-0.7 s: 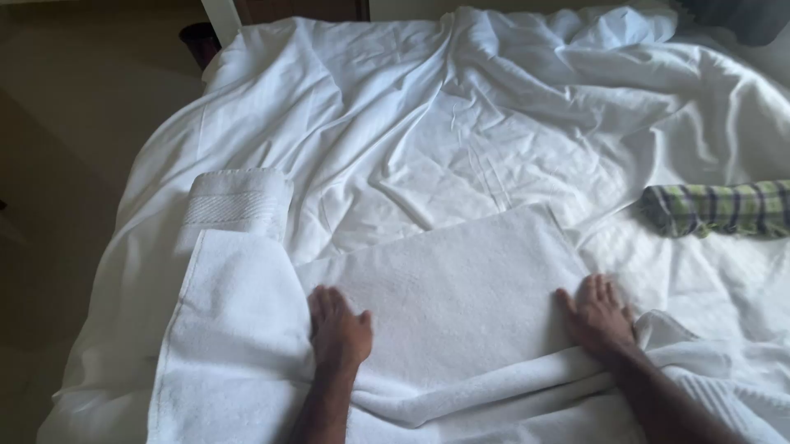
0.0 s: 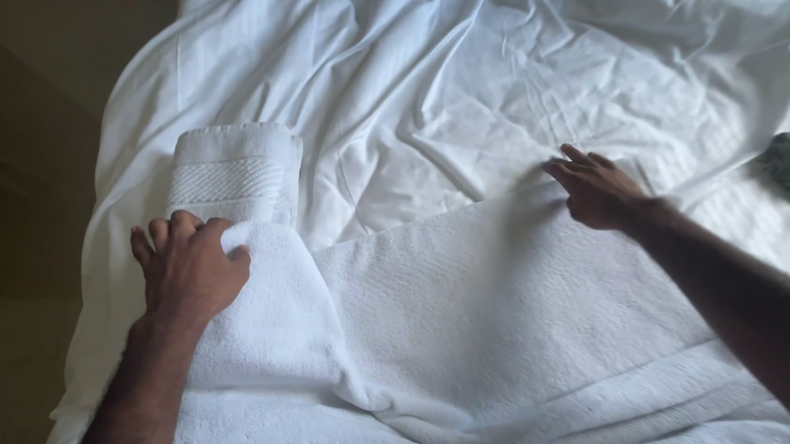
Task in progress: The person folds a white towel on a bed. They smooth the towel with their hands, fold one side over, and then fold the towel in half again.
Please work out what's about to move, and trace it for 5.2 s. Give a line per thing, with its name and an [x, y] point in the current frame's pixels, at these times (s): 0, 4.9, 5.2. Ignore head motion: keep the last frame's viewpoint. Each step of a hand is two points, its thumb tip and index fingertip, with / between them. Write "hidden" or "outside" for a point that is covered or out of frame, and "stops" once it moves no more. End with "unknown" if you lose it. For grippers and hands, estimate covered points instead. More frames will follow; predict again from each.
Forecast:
large white bath towel: [463, 327] [550, 207] [553, 203]
left hand: [241, 253]/[220, 222] [365, 395]/[362, 378] [490, 335]/[467, 289]

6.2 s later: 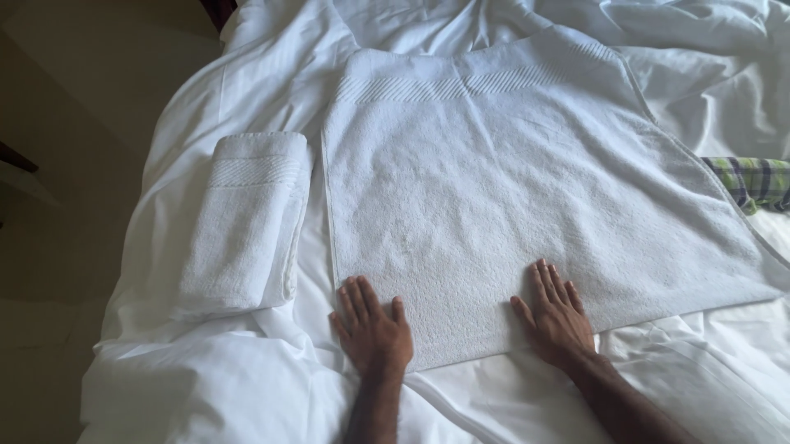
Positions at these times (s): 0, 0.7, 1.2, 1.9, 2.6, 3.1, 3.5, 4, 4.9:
left hand: [398, 299]/[357, 276] [426, 316]/[403, 278] [430, 311]/[396, 278] [384, 302]/[333, 286] [429, 267]/[413, 236] [394, 243]/[373, 217] [375, 244]/[344, 222] [430, 234]/[418, 205] [386, 176]/[370, 153]
right hand: [516, 300]/[538, 262] [502, 307]/[512, 269] [478, 325]/[491, 283] [518, 305]/[537, 274] [433, 270]/[434, 237] [449, 246]/[460, 213] [458, 244]/[473, 211] [430, 233]/[428, 204] [412, 178]/[421, 152]

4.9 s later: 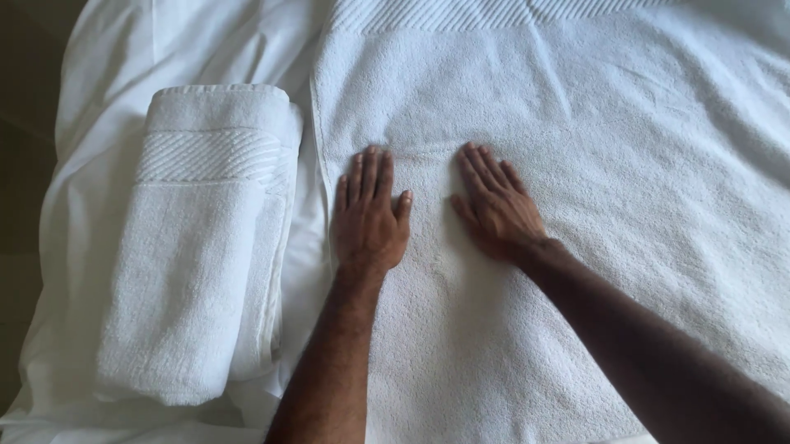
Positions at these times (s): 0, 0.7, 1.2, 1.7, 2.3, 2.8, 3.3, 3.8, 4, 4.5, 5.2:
left hand: [410, 192]/[385, 150] [390, 221]/[352, 182] [381, 261]/[346, 224] [381, 298]/[341, 260] [379, 328]/[338, 291] [381, 353]/[340, 315] [387, 379]/[345, 339] [399, 404]/[352, 368] [445, 420]/[397, 377] outside/[561, 427] [494, 429]/[446, 375]
right hand: [452, 195]/[465, 147] [528, 185]/[551, 140] [543, 238]/[568, 190] [550, 280]/[572, 229] [562, 318]/[585, 264] [577, 354]/[599, 297] [591, 388]/[617, 331] [605, 420]/[633, 357] [605, 431]/[636, 367] outside/[578, 406] outside/[605, 382]

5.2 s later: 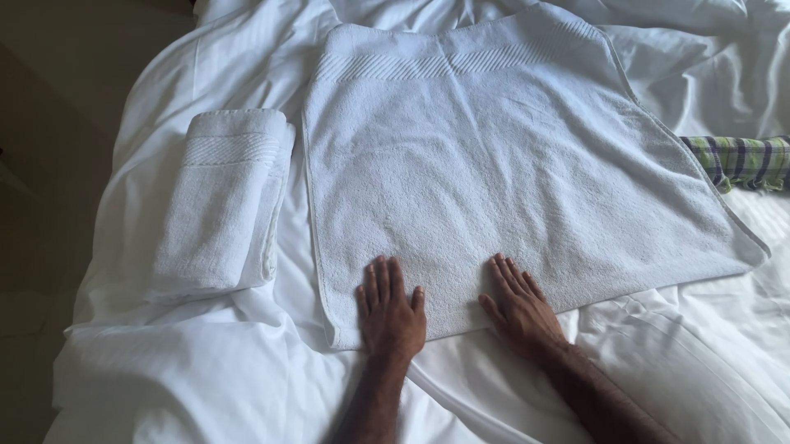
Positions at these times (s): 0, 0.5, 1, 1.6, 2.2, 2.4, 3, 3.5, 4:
left hand: [420, 286]/[389, 256] [371, 273]/[332, 258] [454, 299]/[442, 257] [425, 268]/[406, 236] [383, 256]/[350, 237] [372, 257]/[338, 237] [455, 284]/[440, 251] [432, 253]/[420, 221] [395, 233]/[378, 203]
right hand: [483, 296]/[495, 257] [501, 287]/[518, 252] [463, 298]/[465, 258] [462, 281]/[470, 243] [487, 269]/[499, 237] [492, 267]/[507, 235] [470, 278]/[467, 249] [440, 255]/[442, 220] [450, 236]/[460, 201]

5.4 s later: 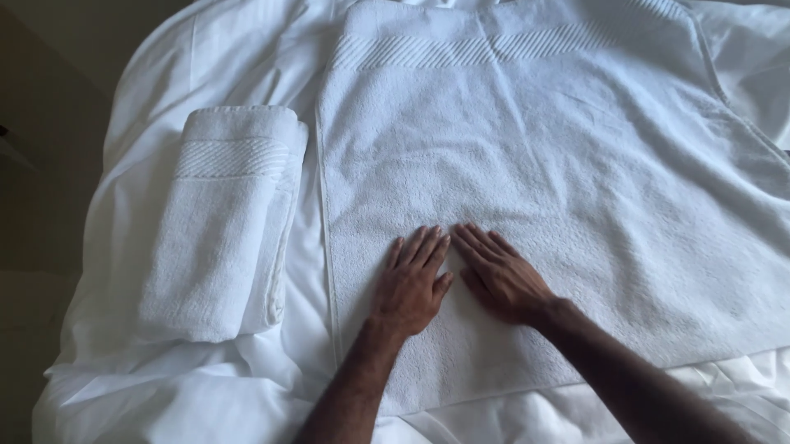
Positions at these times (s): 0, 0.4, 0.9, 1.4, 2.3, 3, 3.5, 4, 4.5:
left hand: [451, 273]/[444, 235] [437, 231]/[430, 194] [416, 190]/[405, 157] [381, 178]/[364, 145] [346, 225]/[323, 197] [338, 280]/[316, 255] [358, 291]/[324, 271] [365, 326]/[333, 321] [363, 343]/[335, 341]
right hand: [463, 271]/[455, 230] [446, 228]/[440, 189] [442, 188]/[436, 154] [458, 169]/[469, 133] [512, 221]/[528, 185] [536, 281]/[555, 236] [552, 308]/[577, 262] [555, 340]/[582, 290] [542, 379]/[571, 317]

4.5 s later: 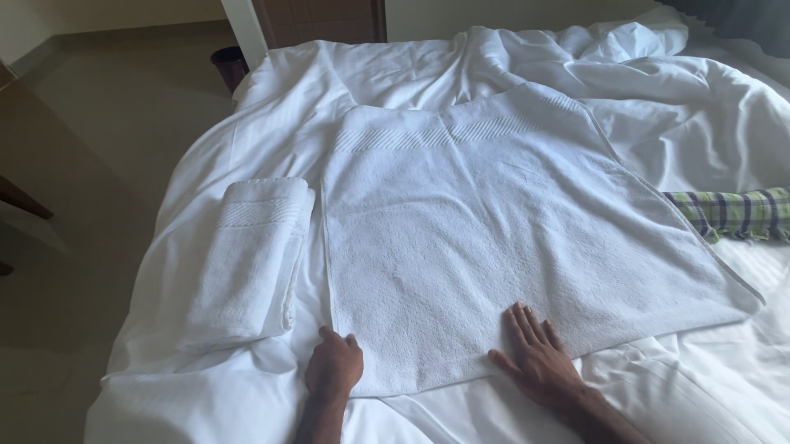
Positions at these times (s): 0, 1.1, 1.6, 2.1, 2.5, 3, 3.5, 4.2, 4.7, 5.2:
large white bath towel: [496, 234] [471, 236] [455, 255] [421, 254] [429, 253] [436, 253] [452, 250] stops
left hand: [351, 337]/[329, 339] [264, 280]/[258, 275] [280, 330]/[257, 305] [459, 420]/[468, 388] [455, 396]/[467, 387] [481, 418]/[480, 392] [456, 342]/[449, 300] [415, 320]/[389, 290] [381, 316]/[347, 295] [449, 322]/[437, 289]
right hand: [491, 356]/[511, 310] [534, 358]/[490, 323] [500, 382]/[491, 355] [653, 329]/[668, 333] [696, 337]/[695, 334] [708, 340]/[726, 327] [465, 349]/[459, 316] [495, 324]/[518, 291] [523, 318]/[547, 290] [462, 328]/[457, 292]

